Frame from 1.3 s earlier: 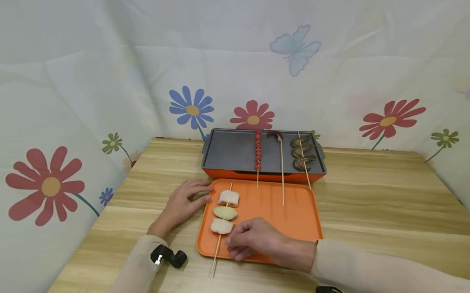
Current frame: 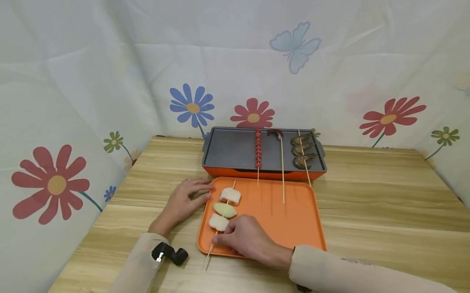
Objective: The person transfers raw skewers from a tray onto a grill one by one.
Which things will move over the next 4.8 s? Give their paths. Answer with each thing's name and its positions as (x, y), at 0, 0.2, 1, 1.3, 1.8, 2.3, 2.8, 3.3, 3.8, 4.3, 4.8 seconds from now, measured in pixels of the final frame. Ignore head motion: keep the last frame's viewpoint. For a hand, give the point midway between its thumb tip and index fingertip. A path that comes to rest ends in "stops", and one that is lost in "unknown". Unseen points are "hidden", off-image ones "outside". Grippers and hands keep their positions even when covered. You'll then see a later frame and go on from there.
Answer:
skewer with white and pale yellow chunks: (225, 211) (225, 210) (224, 210) (224, 209) (223, 209) (226, 209) (229, 210) (227, 211) (230, 192) (227, 156) (232, 140)
right hand: (214, 241) (215, 240) (207, 238) (200, 236) (217, 240) (229, 243) (237, 239) (239, 238) (243, 223) (232, 186) (227, 163)

